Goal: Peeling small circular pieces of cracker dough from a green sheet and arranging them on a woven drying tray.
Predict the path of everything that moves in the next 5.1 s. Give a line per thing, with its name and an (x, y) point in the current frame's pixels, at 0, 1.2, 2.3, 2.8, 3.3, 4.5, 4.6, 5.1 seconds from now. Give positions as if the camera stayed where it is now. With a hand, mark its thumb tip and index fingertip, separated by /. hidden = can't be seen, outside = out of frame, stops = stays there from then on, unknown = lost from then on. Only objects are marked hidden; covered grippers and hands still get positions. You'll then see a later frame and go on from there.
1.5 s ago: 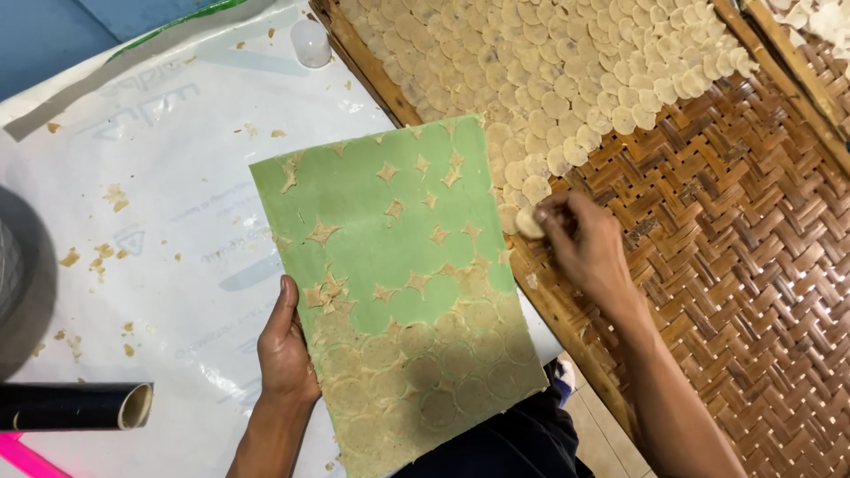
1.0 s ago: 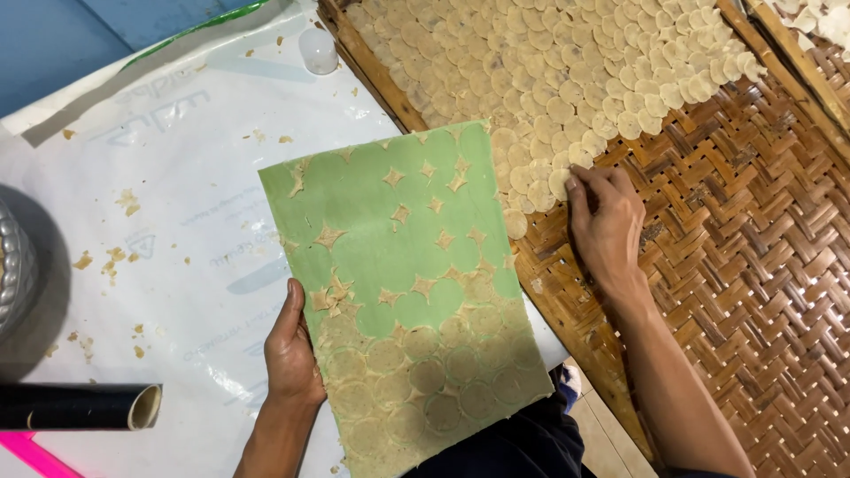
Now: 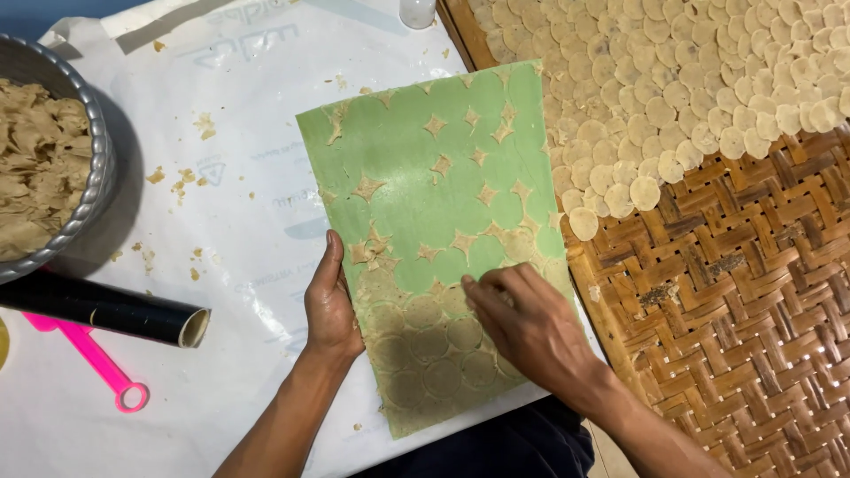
green plastic sheet with dough: (442, 250) (449, 246) (455, 254) (450, 253) (451, 255) (456, 249) (457, 249) (446, 230)
left hand: (331, 240)/(369, 217) (336, 236)/(373, 219) (339, 238)/(377, 221) (341, 241)/(376, 222) (344, 242)/(383, 224) (348, 233)/(385, 218) (346, 234)/(385, 218) (327, 228)/(366, 208)
right hand: (474, 301)/(468, 281) (472, 304)/(458, 292) (497, 297)/(500, 284) (512, 301)/(497, 293) (505, 314)/(499, 288) (743, 163)/(747, 167) (742, 162)/(747, 160) (611, 225)/(621, 204)

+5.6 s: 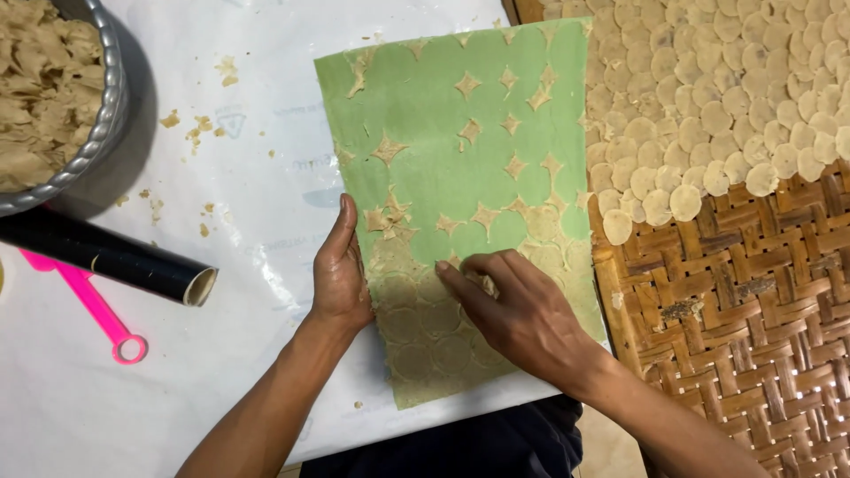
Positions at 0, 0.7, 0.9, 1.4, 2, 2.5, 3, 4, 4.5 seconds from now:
green plastic sheet with dough: (467, 212) (480, 219) (474, 218) (467, 213) (471, 218) (410, 180) (413, 184) (428, 134) (574, 158)
round dough piece: hidden hidden hidden (660, 228) (745, 199) (731, 197) stops
left hand: (356, 194)/(369, 171) (357, 204)/(399, 185) (358, 206)/(398, 184) (361, 201)/(397, 184) (364, 201)/(402, 186) (290, 183)/(332, 161) (298, 183)/(337, 159) (302, 105)/(341, 85) (479, 106)/(497, 87)
right hand: (461, 285)/(442, 271) (457, 300)/(447, 289) (460, 312)/(449, 298) (677, 234)/(676, 221) (763, 199)/(782, 187) (522, 233)/(516, 212) (514, 228)/(506, 209) (577, 250)/(578, 239) (666, 253)/(675, 226)

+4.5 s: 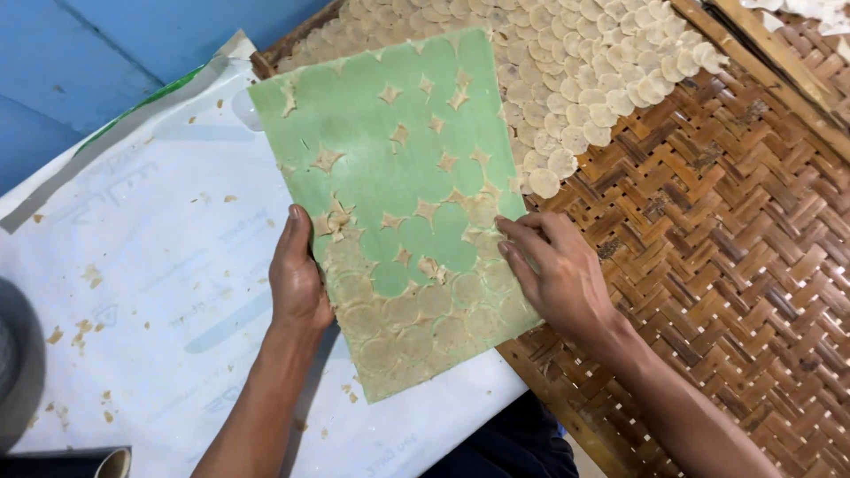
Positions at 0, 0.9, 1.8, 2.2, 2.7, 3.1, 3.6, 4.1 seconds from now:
green plastic sheet with dough: (401, 210) (441, 223) (446, 230) (442, 231) (454, 226) stops
round dough piece: hidden hidden (605, 147) (629, 125) (648, 128) stops
left hand: (298, 209)/(316, 187) (340, 207)/(352, 190) (352, 203)/(353, 192) (345, 208)/(346, 196) (355, 214)/(372, 194) stops
right hand: (504, 245)/(499, 224) (514, 227)/(519, 214) (613, 147)/(621, 131) (642, 118)/(642, 113) (485, 252)/(481, 240) (408, 263)/(408, 248) (397, 243)/(396, 232) (431, 216)/(421, 213)

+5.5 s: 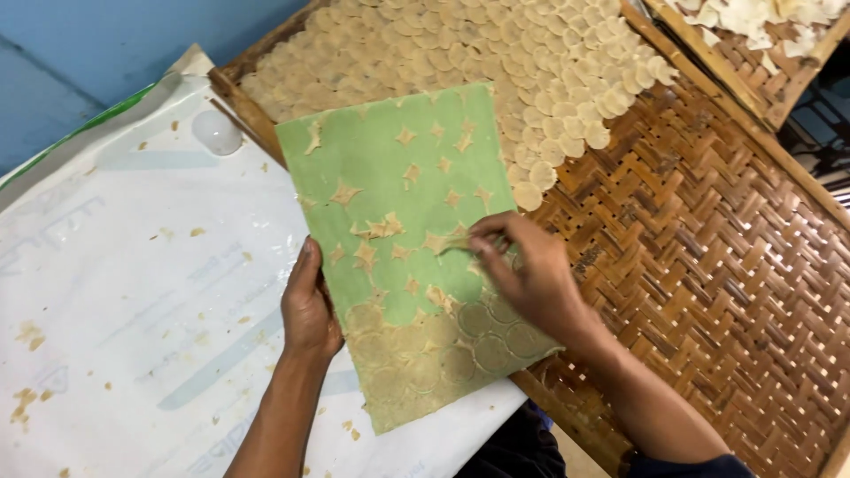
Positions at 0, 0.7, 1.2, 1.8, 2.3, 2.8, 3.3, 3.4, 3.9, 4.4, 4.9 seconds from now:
round dough piece: (458, 238) (569, 171) stops
round dough piece: hidden hidden hidden hidden (403, 291) (568, 195) (588, 183) (587, 181) stops
left hand: (307, 248)/(323, 226) (304, 253)/(329, 229) (312, 249)/(329, 224) (319, 244)/(337, 222) (317, 242)/(334, 219) (314, 247)/(331, 224) (314, 249)/(333, 224) (315, 248)/(335, 223) (320, 245)/(336, 223) stops
right hand: (474, 250)/(474, 237) (585, 165)/(584, 162) (465, 234)/(462, 222) (365, 312)/(368, 309) (414, 292)/(412, 286) (580, 191)/(585, 188) (602, 181)/(603, 172) (597, 183)/(601, 171) (424, 294)/(411, 282) (376, 347)/(374, 339) (387, 344)/(384, 338)

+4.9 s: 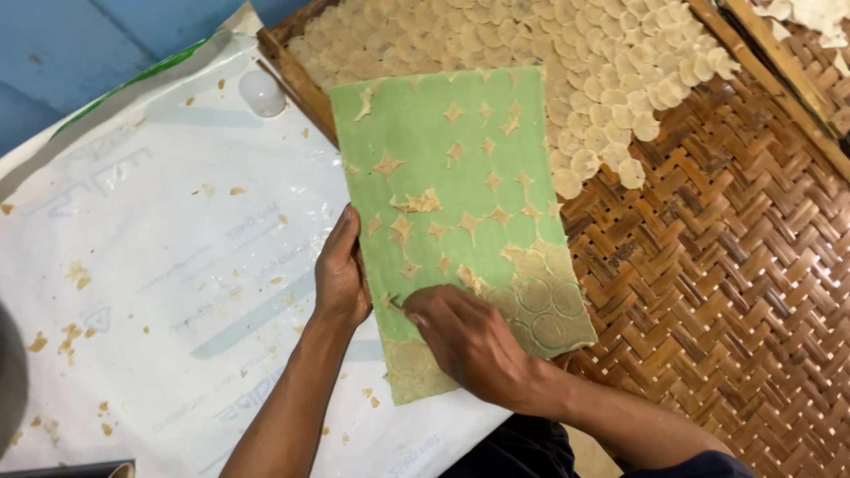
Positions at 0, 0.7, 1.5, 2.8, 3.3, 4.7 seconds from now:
green plastic sheet with dough: (458, 230) (446, 234) (452, 228) (462, 222) (447, 226) (426, 197)
round dough piece: (397, 304) (612, 199) (641, 184) stops
round dough piece: hidden hidden hidden hidden (502, 270) (654, 199)
left hand: (351, 215)/(377, 194) (343, 218)/(363, 197) (351, 219)/(373, 200) (354, 212)/(380, 192) (345, 214)/(361, 193) (321, 195)/(342, 182)
right hand: (415, 318)/(413, 312) (630, 197)/(632, 194) (657, 185)/(670, 171) (444, 335)/(439, 316) (518, 272)/(515, 261) (526, 244)/(521, 226)

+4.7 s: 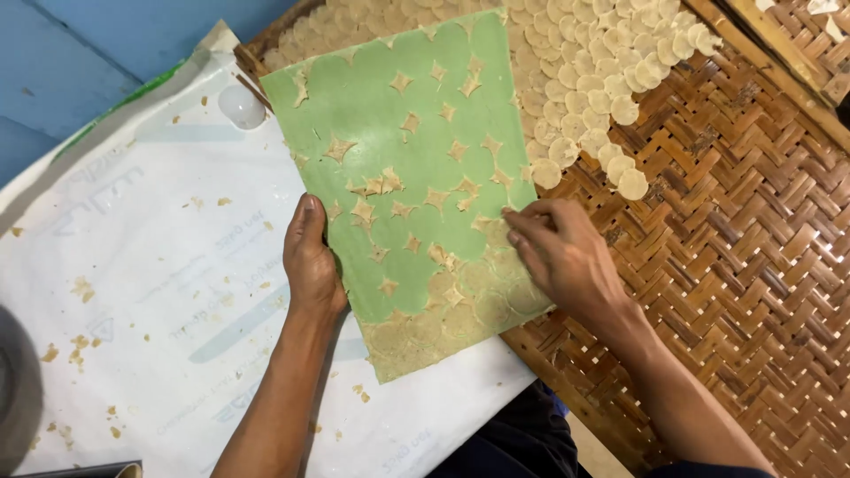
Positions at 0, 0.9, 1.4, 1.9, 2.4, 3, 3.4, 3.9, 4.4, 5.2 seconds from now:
green plastic sheet with dough: (412, 195) (440, 185) (440, 184) (441, 183) (447, 184) (471, 168) (468, 171) (468, 166) (466, 171) (458, 181)
round dough piece: hidden hidden (629, 203) (664, 193) (659, 192) (636, 192) (636, 192) (636, 192) (636, 192) hidden
round dough piece: hidden hidden hidden hidden hidden hidden hidden (413, 305) (416, 290) (604, 173)
left hand: (309, 200)/(329, 186) (345, 172)/(356, 158) (340, 175)/(352, 164) (340, 174)/(356, 169) (345, 171)/(361, 160) (361, 162)/(375, 147) (359, 163)/(373, 147) (359, 162)/(375, 148) (359, 157)/(379, 147) (358, 165)/(373, 153)
right hand: (515, 235)/(509, 218) (543, 225)/(538, 215) (639, 203)/(634, 197) (678, 192)/(678, 186) (680, 192)/(692, 179) (453, 287)/(441, 278) (414, 299)/(418, 298) (421, 302)/(420, 306) (419, 286)/(408, 281) (613, 169)/(616, 162)

